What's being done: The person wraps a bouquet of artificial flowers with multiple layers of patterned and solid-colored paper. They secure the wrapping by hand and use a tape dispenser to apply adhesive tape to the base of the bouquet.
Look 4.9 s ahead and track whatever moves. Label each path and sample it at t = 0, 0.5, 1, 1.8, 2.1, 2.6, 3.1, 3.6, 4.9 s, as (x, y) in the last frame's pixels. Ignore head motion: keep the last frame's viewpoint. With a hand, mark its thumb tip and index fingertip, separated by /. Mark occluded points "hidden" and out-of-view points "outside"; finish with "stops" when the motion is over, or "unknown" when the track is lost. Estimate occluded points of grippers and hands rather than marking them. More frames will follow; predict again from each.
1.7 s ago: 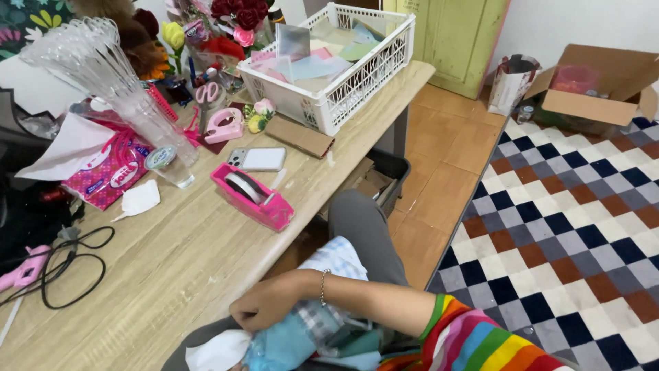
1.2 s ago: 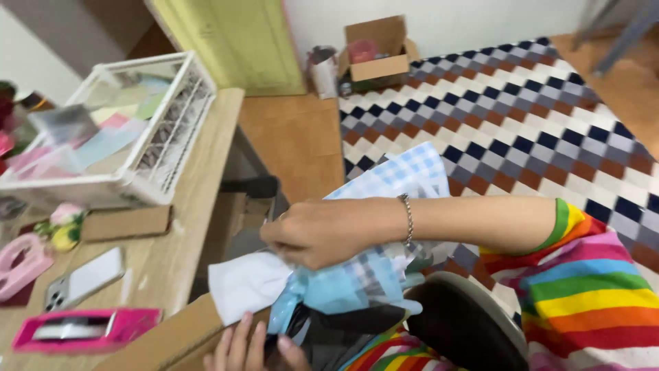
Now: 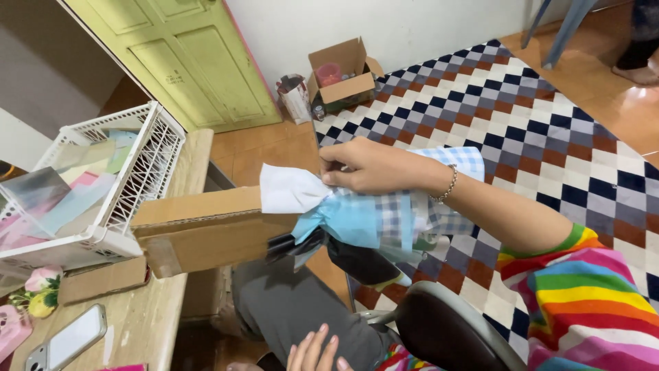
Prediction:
paper-wrapped bouquet with cardboard base: (324, 222) (235, 219) outside outside outside outside outside outside outside
bright pink tape dispenser: (124, 368) (124, 368) (124, 368) (124, 368) (124, 368) (124, 368) (124, 368) (124, 368) outside
right hand: (322, 179)/(335, 184) (232, 190)/(236, 188) outside outside outside outside outside outside outside

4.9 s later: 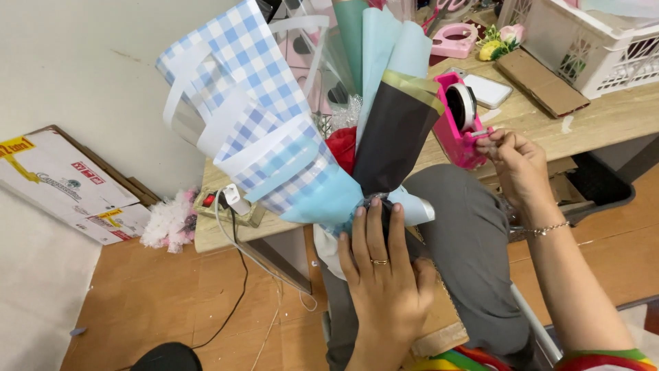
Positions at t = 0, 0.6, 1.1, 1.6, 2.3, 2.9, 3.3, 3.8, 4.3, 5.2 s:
paper-wrapped bouquet with cardboard base: (355, 175) (354, 177) (354, 177) (397, 174) (401, 180) (406, 170) (397, 169) (364, 168) (378, 166) (383, 166)
bright pink tape dispenser: (460, 121) (462, 122) (461, 123) (484, 137) stops
strip of clear tape: (482, 133) (484, 147) (486, 157) (490, 181) (423, 205) (423, 194) hidden hidden hidden hidden
left hand: (406, 257)/(396, 208) (404, 258)/(395, 207) (408, 258)/(397, 209) (431, 251)/(441, 217) (422, 263)/(426, 248) (422, 250)/(426, 241) (432, 253)/(422, 246) (402, 250)/(391, 243) (407, 254)/(398, 249) (411, 258)/(396, 229)
right hand: (494, 145)/(497, 152) (489, 159)/(493, 163) (496, 157)/(503, 166) (504, 184)/(515, 194) (427, 204)/(445, 223) (427, 188)/(449, 201) (424, 189)/(436, 188) (401, 189)/(394, 157) (422, 193)/(425, 186) (425, 197)/(404, 169)

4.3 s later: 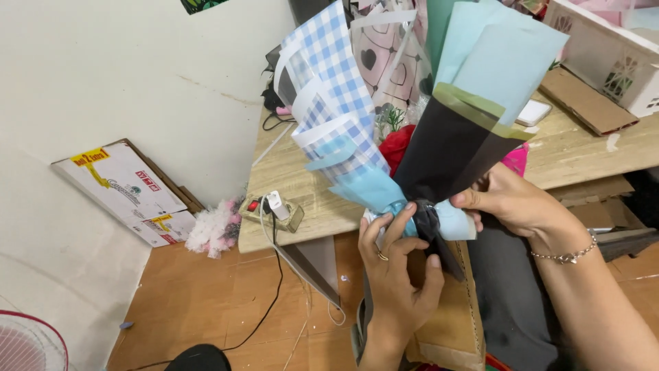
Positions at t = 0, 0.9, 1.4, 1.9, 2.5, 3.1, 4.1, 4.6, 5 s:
paper-wrapped bouquet with cardboard base: (407, 175) (412, 175) (383, 175) (390, 179) (390, 179) (388, 178) (389, 179) (389, 178) (380, 169)
white plastic basket of paper sheets: (610, 52) (610, 52) (610, 52) (610, 52) (610, 52) (610, 52) (610, 52) (610, 52) outside
left hand: (432, 254)/(423, 250) (436, 259)/(422, 231) (410, 256)/(395, 223) (418, 260)/(403, 229) (419, 260)/(404, 230) (419, 261)/(404, 230) (421, 259)/(407, 229) (420, 258)/(409, 228) (449, 252)/(418, 218)
right hand: (449, 201)/(452, 196) (451, 204)/(432, 179) (456, 191)/(449, 200) (454, 198)/(453, 205) (454, 198)/(452, 204) (453, 198)/(451, 204) (454, 197)/(451, 200) (464, 193)/(454, 195) (636, 72)/outside

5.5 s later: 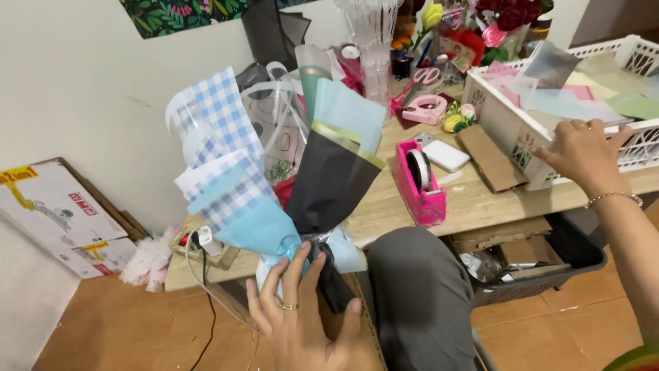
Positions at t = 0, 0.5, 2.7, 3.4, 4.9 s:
paper-wrapped bouquet with cardboard base: (293, 211) (327, 201) (350, 199) (347, 197) (364, 197)
grey-beige wrapping paper sheet: hidden hidden (441, 276) (391, 264) (359, 305)
white plastic basket of paper sheets: (571, 111) (569, 117) (416, 175) stops
left hand: (354, 293)/(325, 255) (382, 292)/(355, 251) (375, 283)/(349, 238) (299, 291)/(259, 245) outside/(368, 367)
right hand: (532, 149)/(562, 150) (541, 128)/(552, 125) (540, 304)/(550, 263) (356, 325)/(366, 271) (359, 290)/(359, 243)

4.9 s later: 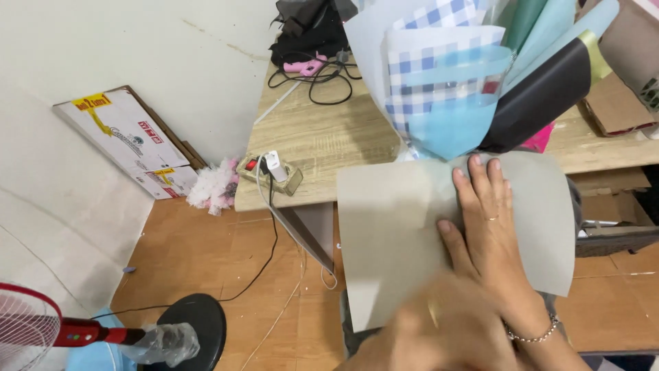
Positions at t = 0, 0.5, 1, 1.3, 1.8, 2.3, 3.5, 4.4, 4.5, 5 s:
paper-wrapped bouquet with cardboard base: (468, 118) (472, 120) (465, 115) (470, 123) (462, 134) (450, 127) (445, 126) (512, 136) (502, 137) (415, 139)
grey-beige wrapping paper sheet: (448, 237) (460, 239) (454, 237) (470, 223) (457, 227) (449, 229) (443, 231) (496, 254) (500, 256) (457, 229)
right hand: (446, 222)/(456, 172) (450, 225)/(461, 177) (444, 222)/(457, 174) (451, 225)/(458, 175) (460, 225)/(498, 175) (484, 206)/(495, 156) (472, 205)/(497, 156) (540, 265)/(586, 180) (536, 266)/(586, 182) (433, 292)/(445, 240)

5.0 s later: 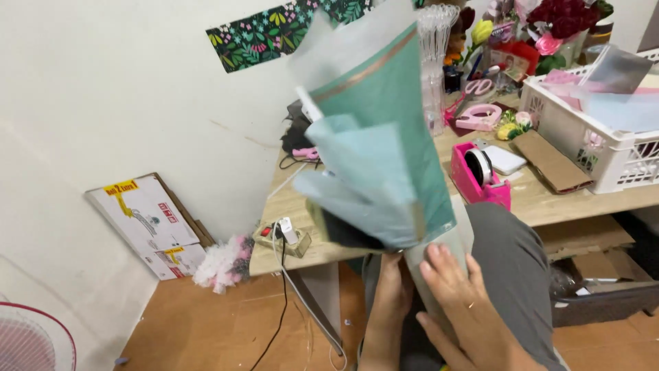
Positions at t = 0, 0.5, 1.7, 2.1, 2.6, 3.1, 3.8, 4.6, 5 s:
paper-wrapped bouquet with cardboard base: (396, 196) (415, 204) (401, 215) (414, 215) (413, 221) (381, 234) (395, 236) (414, 233) (413, 233)
grey-beige wrapping paper sheet: (438, 263) (423, 280) (421, 303) (433, 296) (430, 293) (416, 310) (429, 313) (440, 311) (443, 312)
strip of clear tape: hidden hidden hidden hidden hidden hidden (489, 176) (515, 200) (518, 216)
left hand: (398, 240)/(412, 222) (379, 265)/(413, 239) (403, 276)/(394, 250) (419, 279)/(421, 260) (414, 275)/(409, 253) (396, 278)/(394, 268) (410, 284)/(407, 273) (428, 280)/(428, 267) (427, 282)/(426, 272)
right hand: (424, 316)/(424, 265) (413, 317)/(425, 269) (451, 294)/(465, 234) (462, 281)/(470, 233) (457, 283)/(469, 233) (489, 228)/(480, 213) (490, 175)/(496, 184) (522, 202)/(525, 208) (541, 215)/(541, 217)

